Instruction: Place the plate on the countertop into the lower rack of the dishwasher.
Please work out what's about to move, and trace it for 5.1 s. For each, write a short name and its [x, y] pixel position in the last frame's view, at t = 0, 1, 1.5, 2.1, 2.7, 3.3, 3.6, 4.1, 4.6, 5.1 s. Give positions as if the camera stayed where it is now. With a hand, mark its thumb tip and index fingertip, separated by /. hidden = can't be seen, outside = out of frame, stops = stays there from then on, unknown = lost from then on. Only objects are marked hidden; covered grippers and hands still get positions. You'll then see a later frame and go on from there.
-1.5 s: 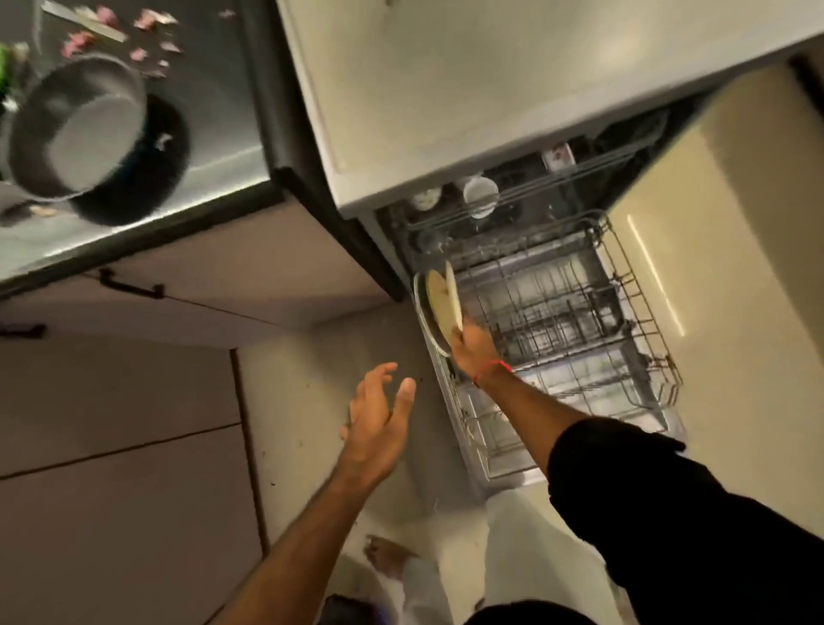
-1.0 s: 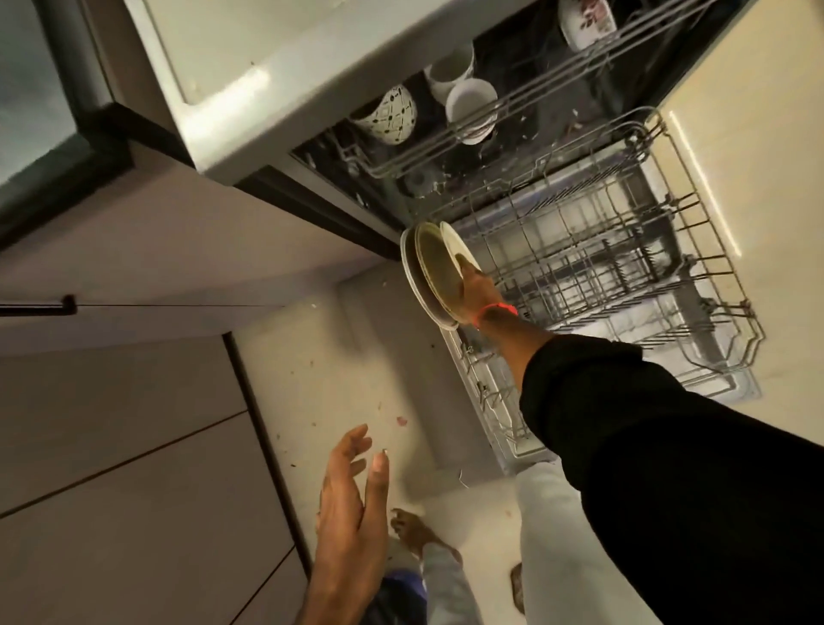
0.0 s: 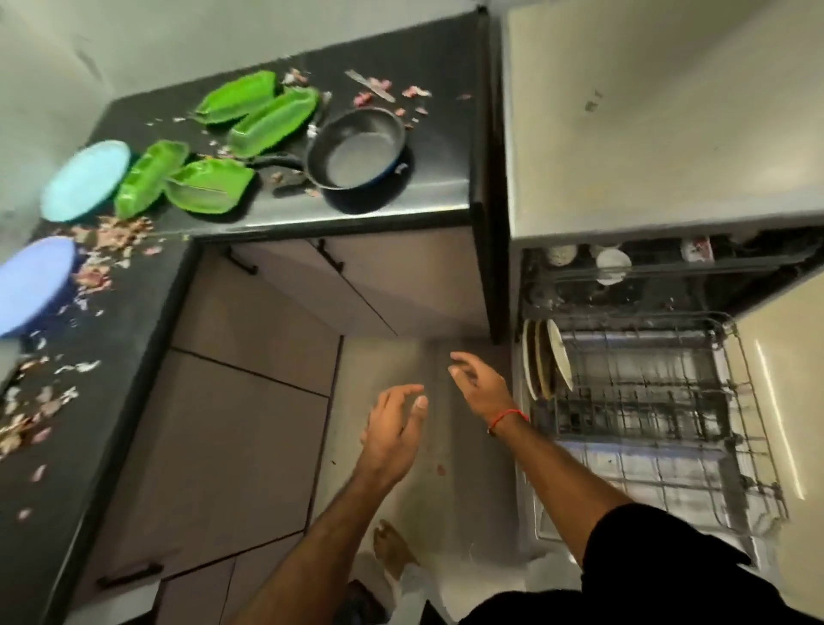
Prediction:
small white plate: hidden outside outside outside [201, 376] [581, 338] [580, 334] [570, 337] [570, 350] [570, 350]
left hand: [421, 398]/[424, 387] outside outside outside [127, 364]/[124, 351] [501, 332]/[507, 329] [519, 342]/[521, 345] [499, 348]/[500, 355] [469, 327]/[482, 331] [324, 296]/[332, 301]
right hand: [453, 373]/[450, 359] outside outside outside [222, 386]/[238, 376] [575, 356]/[580, 353] [580, 347]/[582, 333] [566, 343]/[575, 332] [542, 350]/[551, 337] [359, 290]/[352, 283]

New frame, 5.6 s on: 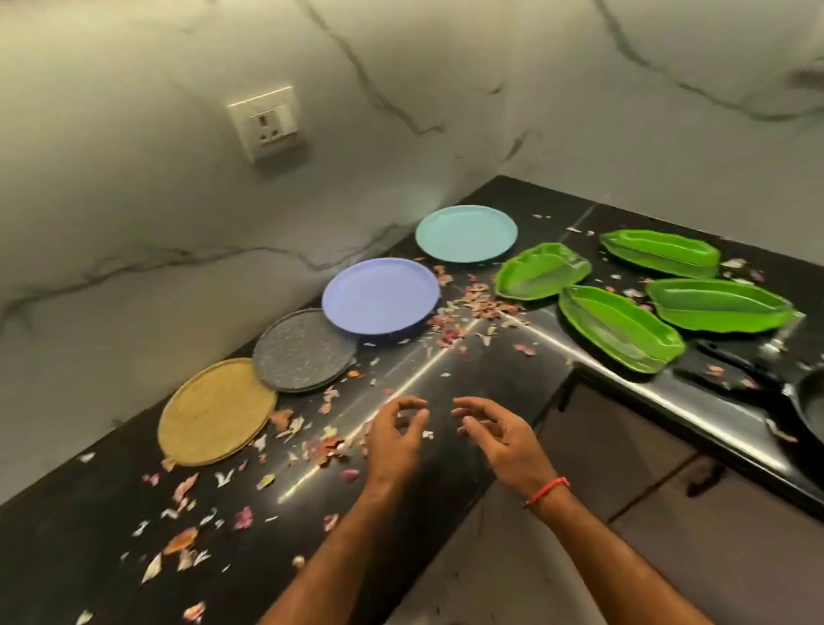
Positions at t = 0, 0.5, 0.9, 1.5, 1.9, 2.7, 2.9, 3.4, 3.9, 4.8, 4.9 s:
speckled mustard-yellow plate: [216, 411] [216, 410] [204, 407] [392, 418] [769, 538] outside outside outside outside stops
left hand: [426, 415]/[426, 406] [211, 432]/[175, 461] [158, 439]/[151, 444] [326, 381]/[335, 370] [642, 446]/[639, 463] outside outside outside outside [419, 393]/[420, 390] [374, 386]/[372, 382]
right hand: [465, 424]/[457, 406] [368, 399]/[357, 385] [370, 394]/[360, 382] [433, 433]/[433, 381] [812, 614]/[806, 616] outside outside outside outside [467, 404]/[464, 371] [440, 398]/[436, 364]

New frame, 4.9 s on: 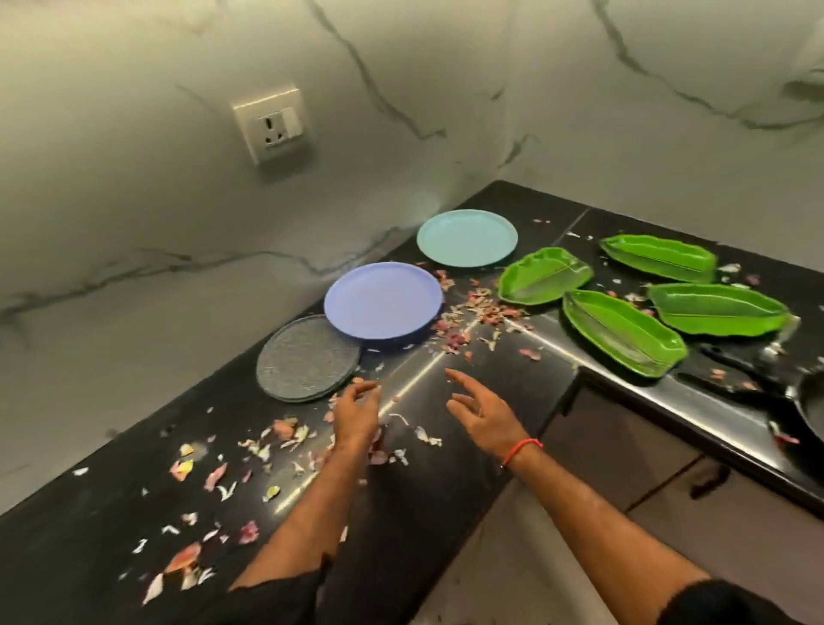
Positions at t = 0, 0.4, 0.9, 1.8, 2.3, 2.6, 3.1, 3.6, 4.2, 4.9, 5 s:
speckled dark grey plate: [308, 357] [304, 354] [270, 362] outside outside outside outside outside stops
left hand: [380, 393]/[378, 389] [291, 373]/[291, 383] [240, 366]/[239, 360] outside outside outside outside outside [626, 474]/[635, 486] [393, 339]/[390, 329] [392, 332]/[384, 326]
right hand: [450, 405]/[445, 371] [412, 393]/[407, 360] [424, 403]/[426, 357] outside outside outside outside outside [661, 488]/[650, 467] [461, 367]/[461, 341] [464, 370]/[462, 343]

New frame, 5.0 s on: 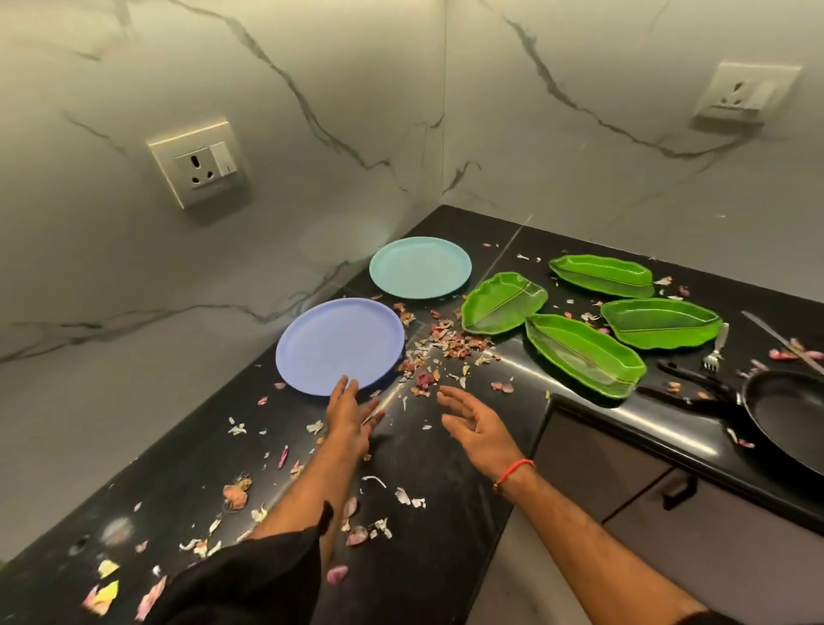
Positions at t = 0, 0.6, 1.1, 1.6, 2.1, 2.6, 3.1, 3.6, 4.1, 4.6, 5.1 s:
lavender plate: [340, 345] [361, 340] [640, 402] outside outside outside outside outside outside outside outside
left hand: [359, 383]/[348, 376] [373, 384]/[373, 382] [555, 443]/[558, 510] outside outside outside outside outside outside outside outside
right hand: [446, 422]/[439, 392] [480, 403]/[487, 380] [708, 459]/[718, 445] outside outside outside outside outside outside outside outside

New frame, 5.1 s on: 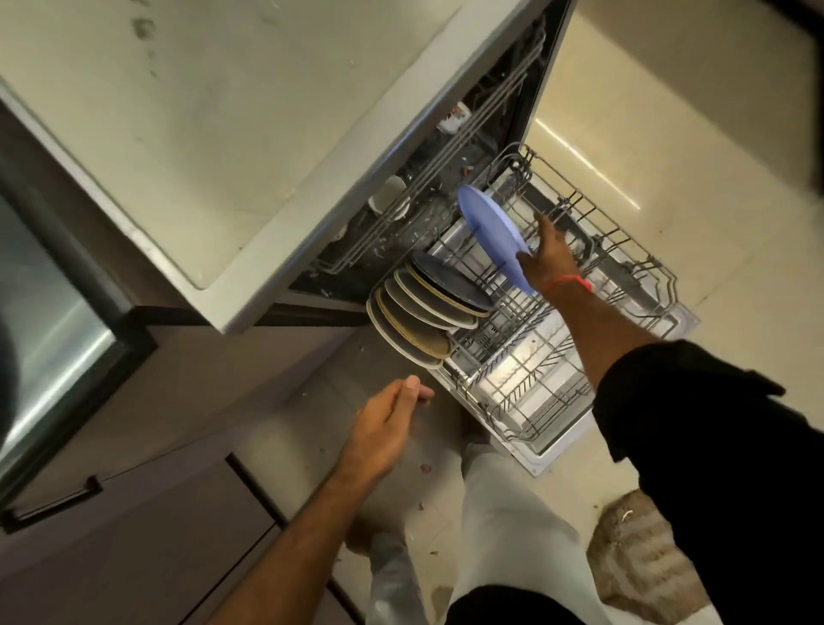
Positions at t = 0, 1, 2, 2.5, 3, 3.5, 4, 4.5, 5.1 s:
light turquoise plate: outside outside outside outside outside outside outside outside [459, 447]
left hand: [411, 380]/[433, 393] outside outside outside outside outside outside outside [225, 548]/[257, 565]
right hand: [519, 258]/[538, 215] outside outside outside outside outside outside outside [559, 534]/[580, 492]

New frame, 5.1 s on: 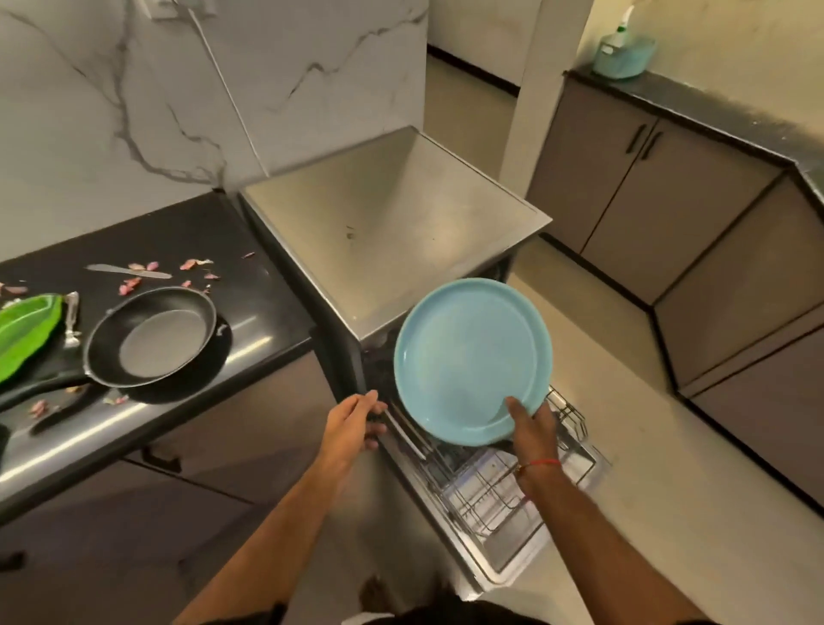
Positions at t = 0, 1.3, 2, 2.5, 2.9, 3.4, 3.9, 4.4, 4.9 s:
light turquoise plate: [472, 361] [502, 342] [482, 347] [488, 361] [488, 361] [488, 361] [488, 361] hidden hidden
left hand: [374, 397]/[381, 412] [513, 396]/[524, 406] [515, 413]/[526, 423] [520, 415]/[530, 426] [493, 417]/[503, 420] [306, 581]/[321, 579] outside outside outside
right hand: [506, 404]/[513, 389] [518, 348]/[512, 337] [492, 370]/[492, 358] [516, 381]/[509, 373] [508, 400]/[499, 395] [365, 512]/[350, 510] outside outside outside

